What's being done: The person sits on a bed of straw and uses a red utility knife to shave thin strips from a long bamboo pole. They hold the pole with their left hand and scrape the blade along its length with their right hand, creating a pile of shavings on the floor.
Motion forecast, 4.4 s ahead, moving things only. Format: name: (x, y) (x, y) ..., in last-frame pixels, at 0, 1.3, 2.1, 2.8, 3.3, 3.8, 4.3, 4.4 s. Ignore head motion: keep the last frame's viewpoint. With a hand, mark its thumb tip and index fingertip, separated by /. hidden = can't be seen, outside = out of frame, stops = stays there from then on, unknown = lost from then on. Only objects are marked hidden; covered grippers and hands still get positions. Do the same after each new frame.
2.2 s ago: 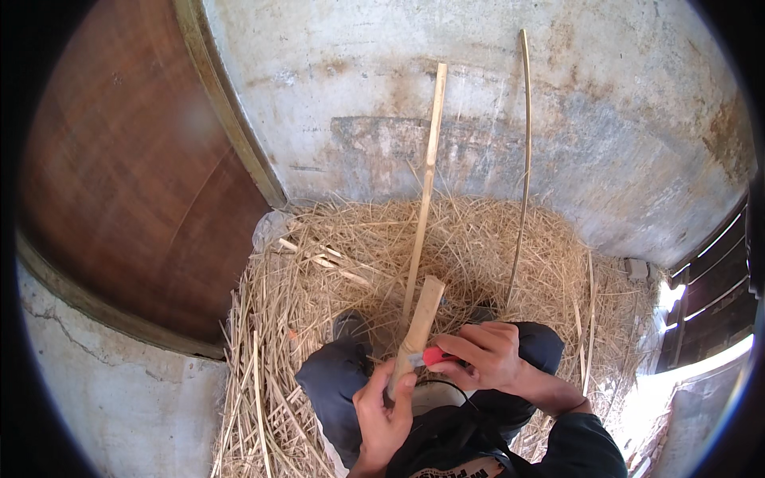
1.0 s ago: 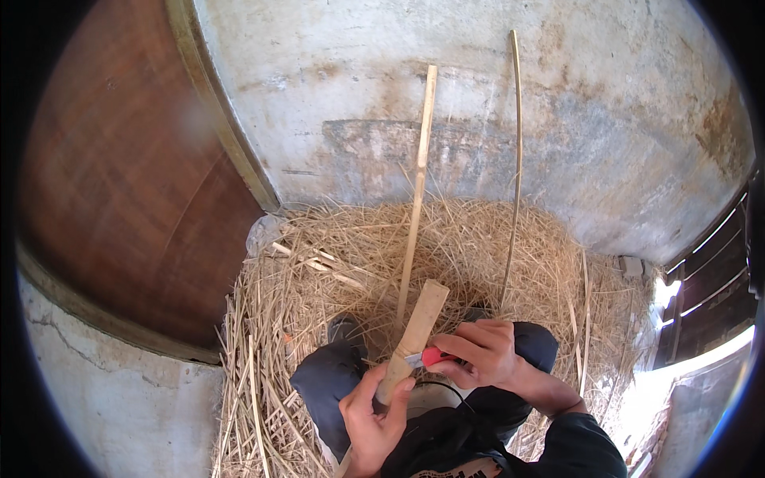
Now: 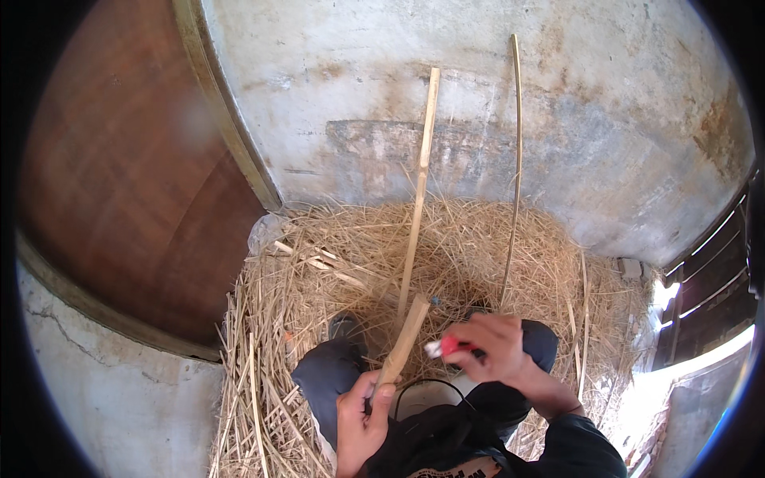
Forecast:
wide split bamboo pole: (396, 360) (401, 368) (416, 364) (398, 353) (402, 348) (401, 343) (406, 350) (425, 377)
red utility knife: (449, 345) (516, 246) (469, 296) (433, 346) (431, 346) (429, 343) (454, 309) (538, 224)
left hand: (390, 386)/(391, 378) (392, 388)/(406, 392) (404, 394)/(415, 405) (392, 381)/(401, 402) (396, 376)/(398, 381) (400, 374)/(394, 374) (405, 384)/(395, 379) (420, 404)/(409, 397)
right hand: (438, 357)/(448, 337) (510, 253)/(505, 242) (441, 319)/(432, 301) (429, 359)/(432, 331) (425, 357)/(434, 329) (423, 356)/(433, 329) (451, 309)/(466, 294) (531, 223)/(533, 220)

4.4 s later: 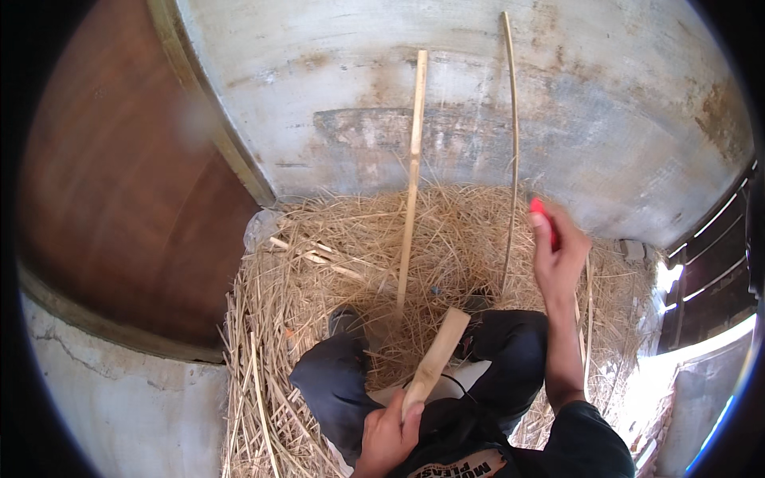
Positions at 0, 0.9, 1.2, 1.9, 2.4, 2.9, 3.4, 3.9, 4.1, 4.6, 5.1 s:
wide split bamboo pole: (426, 376) (408, 347) (438, 387) (409, 353) (413, 354) (413, 362) (420, 386) (410, 362) (411, 361) (417, 361) (415, 387)
red utility knife: (541, 215) (436, 350) (553, 225) (437, 353) (442, 354) (445, 355) (564, 239) (444, 356) (441, 356) (448, 354) (567, 228)
left hand: (421, 404)/(409, 397) (407, 381)/(396, 378) (421, 410)/(416, 397) (409, 383)/(396, 382) (412, 386)/(398, 386) (406, 395)/(398, 391) (412, 409)/(403, 401) (410, 390)/(397, 390) (411, 389)/(398, 389) (414, 390)/(399, 391) (405, 415)/(397, 400)
right hand: (534, 214)/(536, 210) (426, 359)/(441, 335) (535, 231)/(537, 230) (428, 366)/(441, 341) (432, 360)/(448, 338) (434, 361)/(451, 338) (556, 244)/(555, 240) (434, 367)/(447, 342) (434, 368)/(445, 343) (439, 361)/(455, 339) (550, 231)/(552, 230)

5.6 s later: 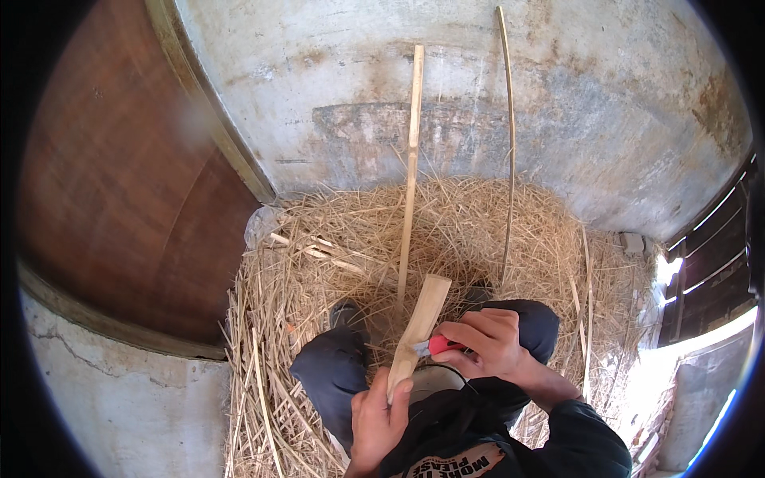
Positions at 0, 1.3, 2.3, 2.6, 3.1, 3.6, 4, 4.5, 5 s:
wide split bamboo pole: (408, 351) (407, 357) (410, 343) (416, 368) (406, 345) (410, 345) (411, 347) (414, 361) (407, 357)
red utility knife: (439, 344) (483, 288) (437, 341) (515, 246) (437, 340) (439, 343) (445, 337) (469, 308) (464, 336)
right hand: (431, 357)/(442, 330) (469, 297)/(477, 276) (429, 350)/(444, 327) (494, 267)/(503, 258) (430, 353)/(442, 327) (431, 355)/(445, 329) (435, 345)/(451, 321) (460, 308)/(475, 289) (452, 341)/(464, 319)

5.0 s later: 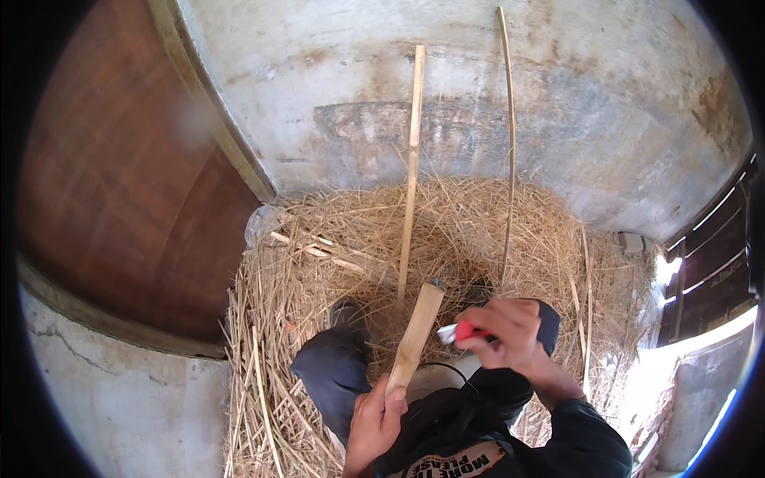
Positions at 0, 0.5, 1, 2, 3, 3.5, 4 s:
wide split bamboo pole: (408, 354) (413, 350) (418, 377) (417, 354) (414, 351) (415, 350) (414, 364)
red utility knife: (465, 332) (441, 344) (549, 224) (443, 341) (437, 351) (440, 342) (519, 264)
left hand: (403, 389)/(400, 387) (407, 382)/(406, 381) (406, 402)/(407, 404) (400, 386)/(408, 406) (401, 382)/(407, 400) (404, 381)/(411, 393) (401, 397)/(403, 408)
right hand: (452, 337)/(464, 316) (431, 353)/(446, 330) (517, 242)/(522, 232) (433, 353)/(446, 330) (431, 360)/(440, 335) (432, 350)/(445, 328) (505, 269)/(512, 254)

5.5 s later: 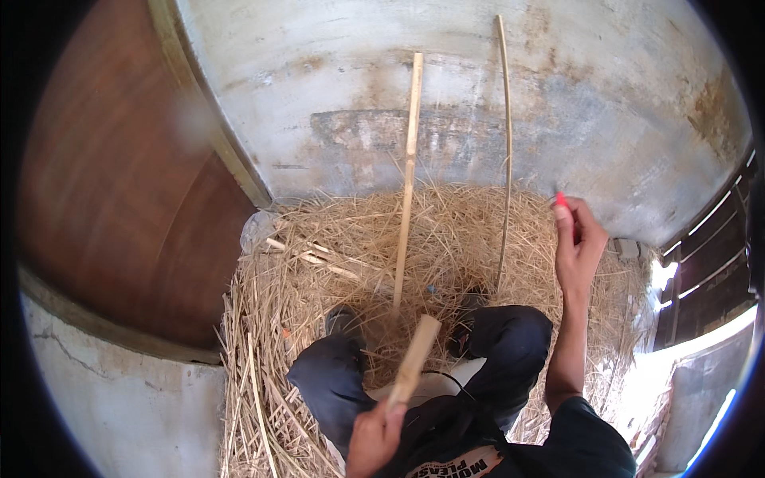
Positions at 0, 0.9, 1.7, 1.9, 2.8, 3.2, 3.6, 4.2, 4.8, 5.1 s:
wide split bamboo pole: (408, 375) (406, 339) (399, 337) (401, 346) (397, 322) (406, 349) (397, 332) (394, 325) (384, 338) (384, 336)
red utility knife: (562, 203) (456, 264) (465, 264) (462, 308) (418, 334) (522, 214) (424, 327) (419, 317) (430, 310) (409, 335)
left hand: (399, 407)/(400, 404) (373, 356)/(392, 390) (397, 364)/(395, 359) (394, 372)/(391, 366) (394, 356)/(386, 355) (398, 376)/(399, 379) (392, 366)/(396, 359) (394, 358)/(384, 363) (388, 367)/(379, 370) (392, 362)/(378, 371)
right hand: (542, 213)/(545, 203) (423, 288)/(413, 287) (427, 294)/(419, 265) (437, 332)/(439, 287) (413, 345)/(425, 315) (497, 224)/(505, 209) (421, 337)/(429, 310) (417, 328)/(426, 303) (426, 318)/(432, 295) (409, 345)/(414, 320)

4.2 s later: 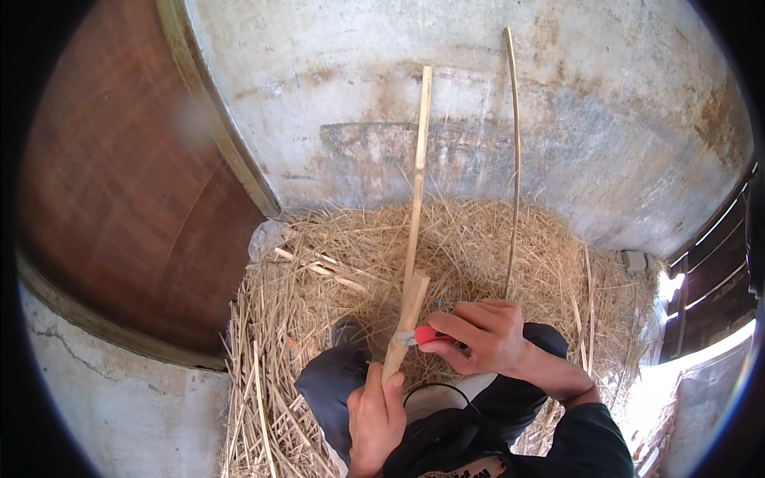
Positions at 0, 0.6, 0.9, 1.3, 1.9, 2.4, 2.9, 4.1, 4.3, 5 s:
wide split bamboo pole: (400, 341) (391, 354) (390, 352) (399, 355) (403, 386) (401, 361) (405, 360) (414, 379) (421, 375) (421, 365)
red utility knife: (426, 335) (437, 328) (416, 352) (435, 320) (548, 185) (427, 359) (434, 352) (471, 299) (469, 302) (468, 293)
left hand: (399, 374)/(390, 378) (394, 382)/(384, 384) (398, 377)/(383, 385) (404, 383)/(391, 388) (397, 403)/(395, 403) (405, 387)/(394, 388) (407, 386)/(396, 391) (389, 381)/(412, 418) (398, 378)/(416, 398) outside
right hand: (423, 346)/(433, 321) (433, 335)/(439, 314) (415, 362)/(420, 337) (428, 334)/(439, 309) (529, 208)/(527, 200) (422, 369)/(429, 345) (429, 362)/(439, 338) (442, 325)/(424, 306) (440, 325)/(424, 313) (447, 311)/(427, 305)

